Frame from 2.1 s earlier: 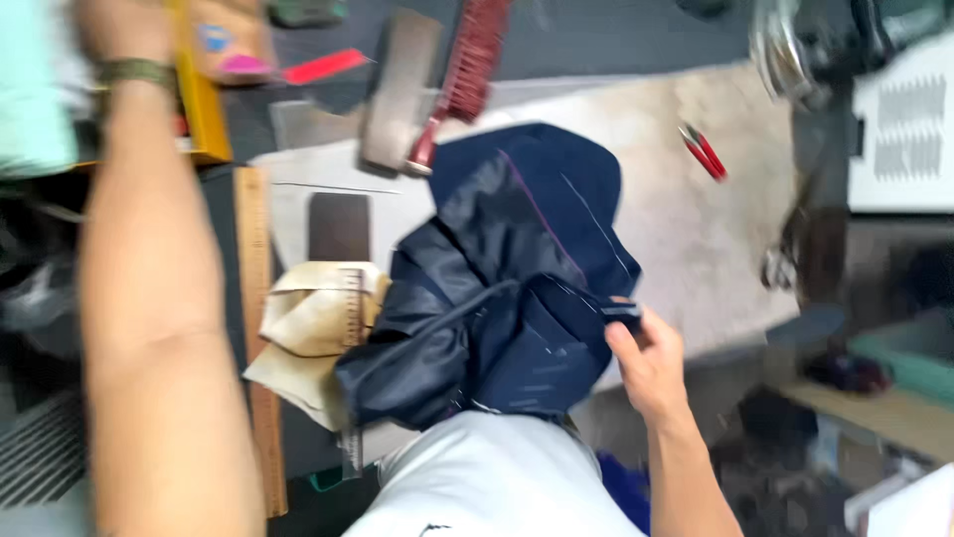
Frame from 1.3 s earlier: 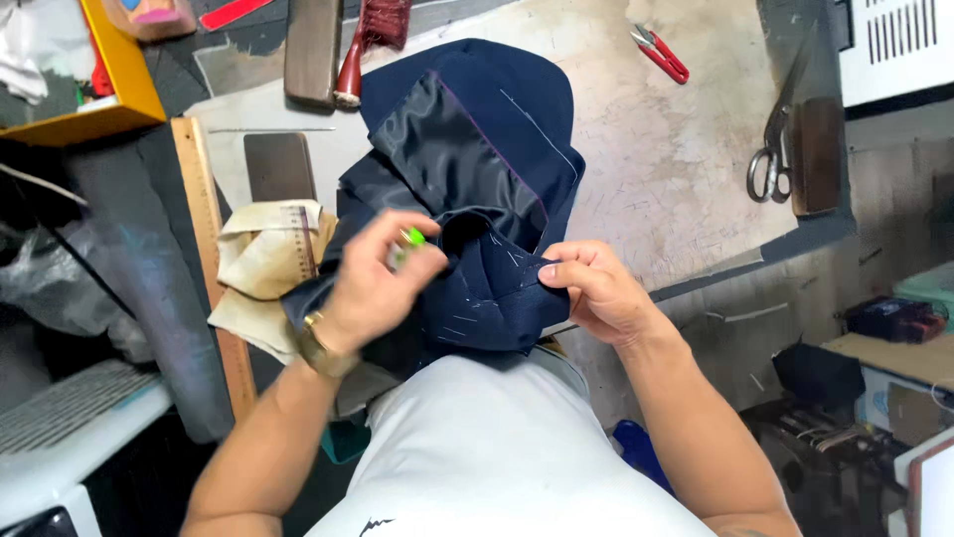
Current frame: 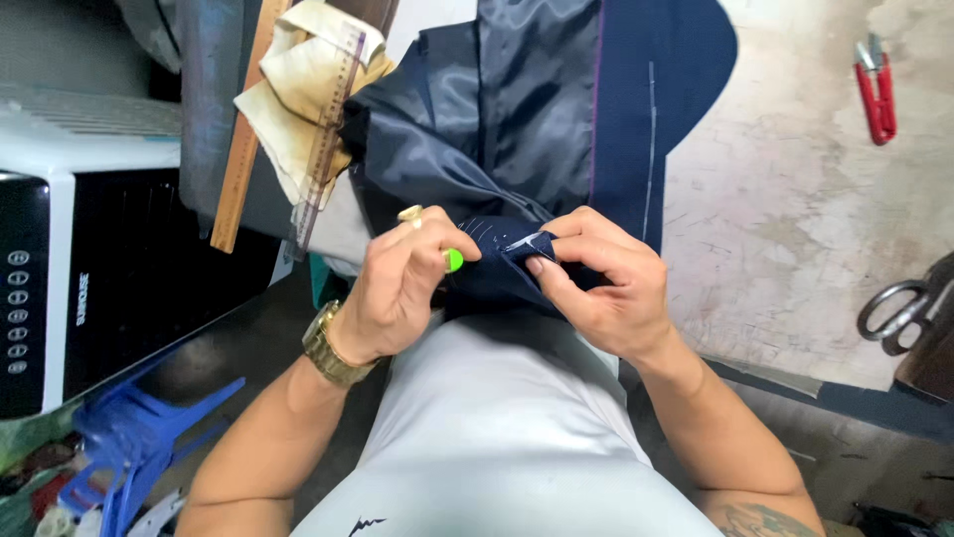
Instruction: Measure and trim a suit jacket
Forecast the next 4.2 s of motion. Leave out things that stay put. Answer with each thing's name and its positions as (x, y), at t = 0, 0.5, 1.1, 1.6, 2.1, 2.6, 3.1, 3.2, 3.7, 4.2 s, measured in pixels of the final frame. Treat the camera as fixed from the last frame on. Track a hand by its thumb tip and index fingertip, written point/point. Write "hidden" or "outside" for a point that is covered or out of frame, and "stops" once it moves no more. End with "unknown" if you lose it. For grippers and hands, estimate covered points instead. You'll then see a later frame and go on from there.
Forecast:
navy suit jacket: (537, 134) (513, 133) (503, 131) (513, 127) (506, 134) (506, 136) (501, 136) (503, 138) (501, 142) (496, 144)
small tube with green cap: (453, 260) (421, 226) (415, 220) (410, 215) hidden hidden hidden (383, 215) hidden hidden
left hand: (432, 254)/(479, 253) (429, 202)/(446, 257) (449, 193)/(434, 237) (469, 235)/(464, 244) (440, 213)/(411, 241) (436, 221)/(409, 242) (429, 206)/(436, 235) (401, 204)/(423, 235) (432, 241)/(413, 255) (426, 248)/(407, 260)
right hand: (537, 257)/(531, 266) (483, 269)/(469, 270) (483, 262)/(462, 257) (489, 245)/(488, 251) (470, 257)/(472, 271) (472, 267)/(479, 273) (470, 271)/(479, 277) stops

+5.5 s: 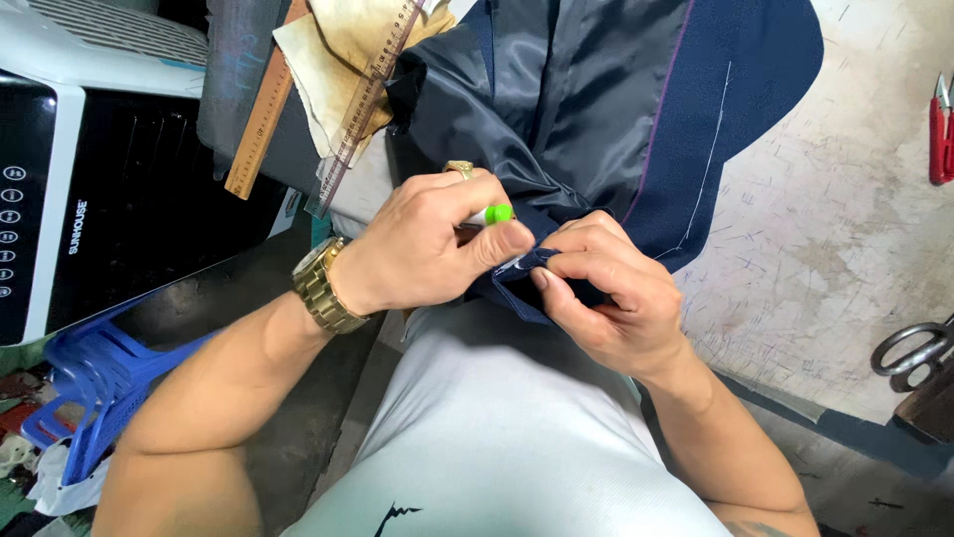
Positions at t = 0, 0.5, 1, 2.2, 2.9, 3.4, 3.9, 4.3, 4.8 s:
navy suit jacket: (593, 127) (589, 146) (595, 151) (608, 147) (609, 126) (602, 133) (615, 150) (612, 136) (593, 143)
small tube with green cap: (492, 215) (480, 211) hidden outside stops
left hand: (524, 239)/(483, 235) (552, 219)/(568, 213) (552, 42)/outside (668, 330)/(641, 332) (644, 222)/(633, 248) (624, 241)/(624, 258) (630, 166)/(619, 190) (581, 294)/(606, 257) (515, 221)/(503, 231)
right hand: (536, 272)/(547, 278) (607, 276)/(597, 284) (695, 331)/(705, 313) (652, 343)/(709, 309) (643, 283)/(656, 275) (639, 286)/(648, 279) (627, 293)/(632, 289) (621, 300)/(621, 295) (544, 302)/(570, 288)

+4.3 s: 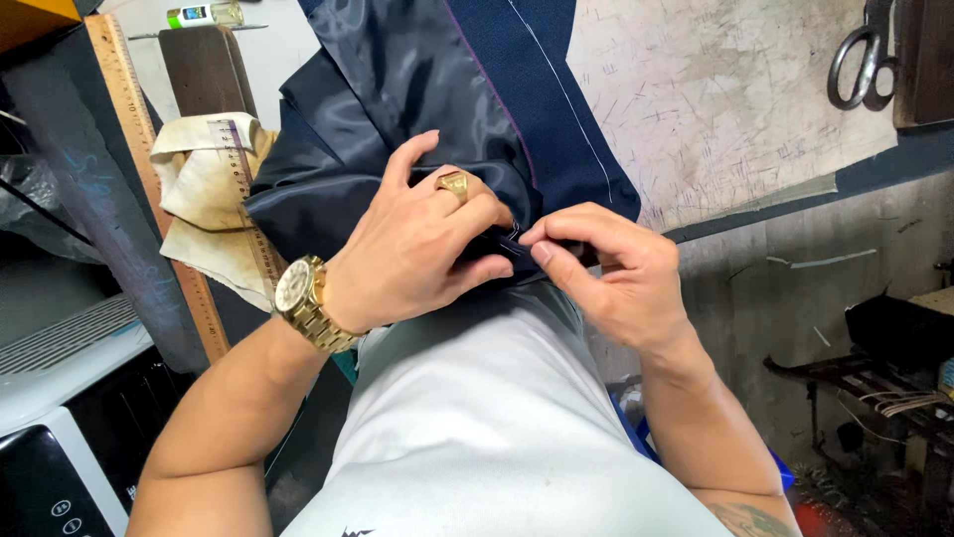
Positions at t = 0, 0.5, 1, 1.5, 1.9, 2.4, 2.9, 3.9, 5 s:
navy suit jacket: (455, 119) (444, 136) (442, 132) (438, 148) (433, 145) (435, 142) (433, 138) (444, 147) (438, 155)
red thread snips: hidden hidden hidden outside (468, 236) (449, 266) (448, 268) (760, 146) (759, 124)
left hand: (509, 264)/(500, 222) (403, 255)/(406, 269) (364, 271)/(400, 230) (384, 252)/(393, 270) (412, 266)/(411, 260) (414, 266)/(409, 264) (427, 264)/(416, 261) unknown
right hand: (535, 246)/(531, 242) (484, 295)/(497, 267) unknown

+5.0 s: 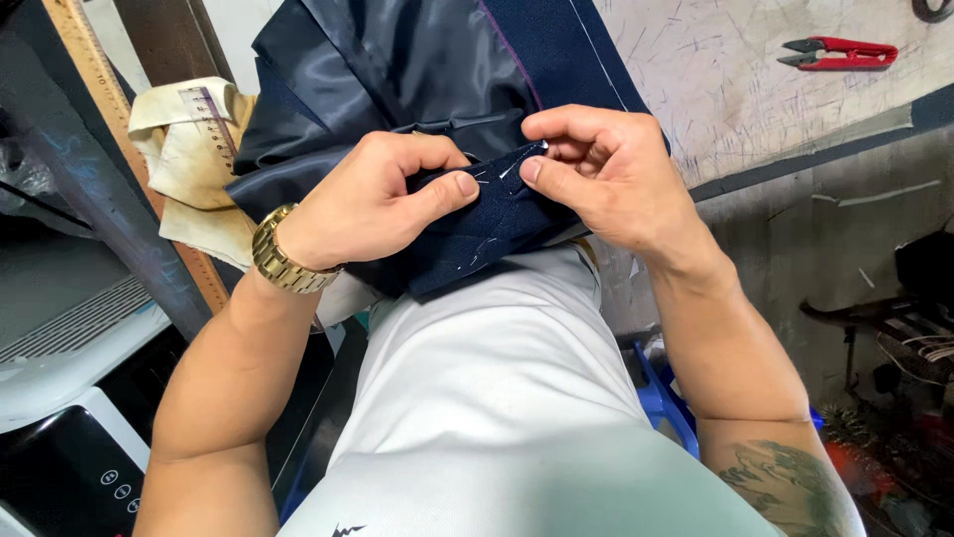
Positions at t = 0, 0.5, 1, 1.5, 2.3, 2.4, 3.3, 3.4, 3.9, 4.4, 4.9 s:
navy suit jacket: (440, 112) (439, 113) (440, 113) (442, 111) (446, 113) (446, 113) (445, 128) (447, 127) (444, 132) (447, 148) (450, 169)
left hand: (472, 179)/(472, 197) (462, 171)/(459, 195) (463, 176)/(459, 194) (455, 210)/(454, 195) (446, 218)/(442, 203) (434, 213)/(436, 209) (413, 268)/(418, 287) (412, 266)/(409, 283) (407, 289)/(417, 303) (454, 294)/(463, 306) (514, 320)/(514, 311)
right hand: (535, 168)/(524, 130) (528, 161)/(513, 126) (523, 175)/(499, 134) (491, 206)/(492, 138) (480, 214)/(486, 187) (484, 219)/(490, 206) (491, 248)/(494, 275) (489, 250)/(495, 276) (480, 258)/(481, 270) (548, 274)/(558, 296) (513, 300)/(520, 267)

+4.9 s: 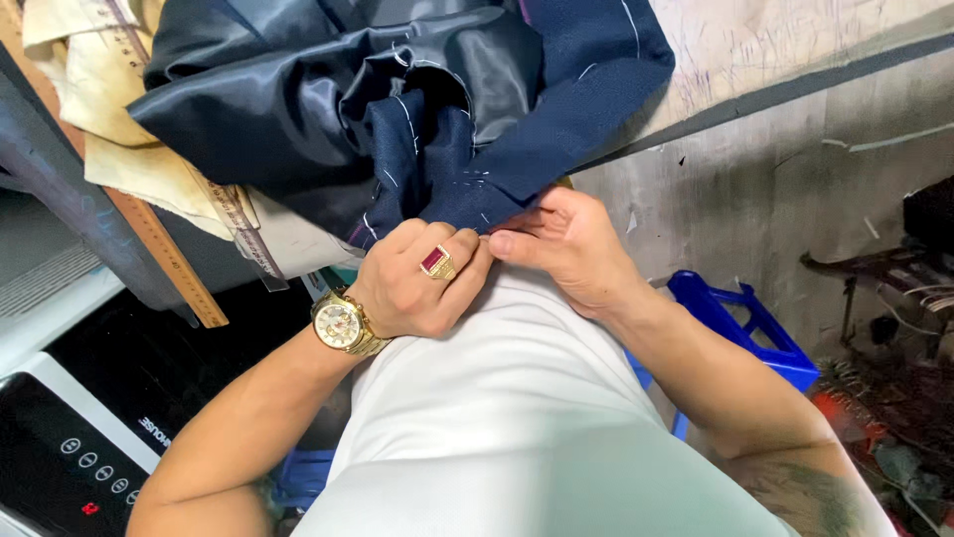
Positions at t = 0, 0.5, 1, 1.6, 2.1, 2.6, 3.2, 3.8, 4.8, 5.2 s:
navy suit jacket: (417, 97) (453, 108) (438, 107) (438, 83) (395, 45) outside outside outside outside outside
left hand: (482, 264)/(485, 254) (485, 268)/(476, 280) (466, 272)/(464, 285) (466, 246)/(464, 258) (400, 159)/(403, 166) (431, 38)/(405, 74) (414, 1)/(431, 20) (442, 11)/(426, 23) (426, 38)/(434, 55) (462, 49)/(461, 59)
right hand: (486, 244)/(495, 207) (539, 222)/(530, 240) (553, 237)/(527, 226) (531, 218)/(520, 197) (481, 195)/(509, 136) (459, 44)/outside (442, 42)/(445, 5) (452, 36)/(449, 18) (455, 48)/(448, 18) (460, 80)/(450, 52)

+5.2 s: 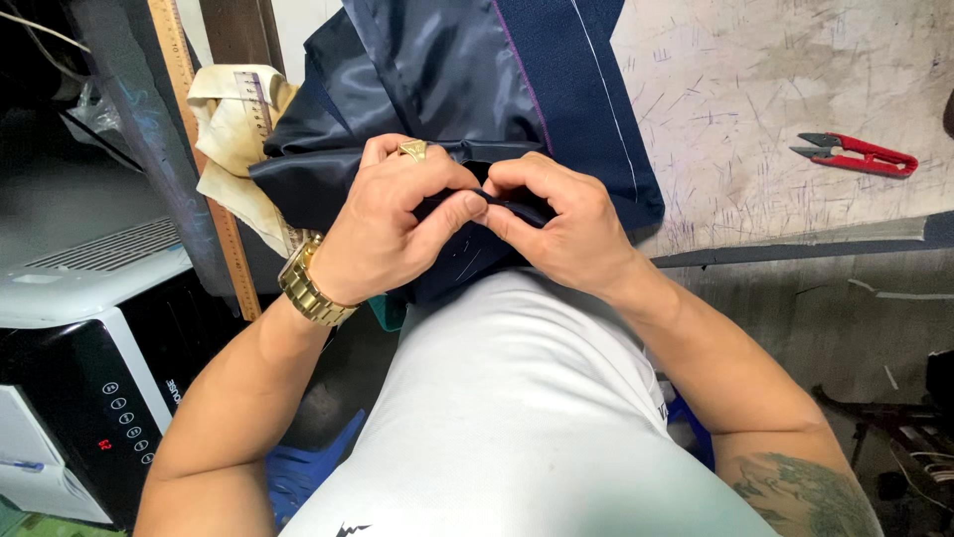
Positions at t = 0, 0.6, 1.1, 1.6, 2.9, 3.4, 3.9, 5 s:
navy suit jacket: (470, 119) (463, 145) (486, 156) (421, 219) (440, 83) (424, 88) (420, 93) (406, 91)
left hand: (483, 197)/(482, 200) (463, 278)/(462, 280) (567, 318)/(561, 308) (470, 448)/(503, 452) (539, 218)/(531, 218) (524, 212)/(517, 224) (517, 223)/(519, 216) (485, 205)/(490, 207)
right hand: (482, 207)/(477, 191) (521, 272)/(528, 268) (581, 260)/(570, 246) (571, 339)/(575, 345) (546, 245)/(569, 226) (535, 243)/(560, 225) (525, 245)/(568, 214) (505, 235)/(530, 221)

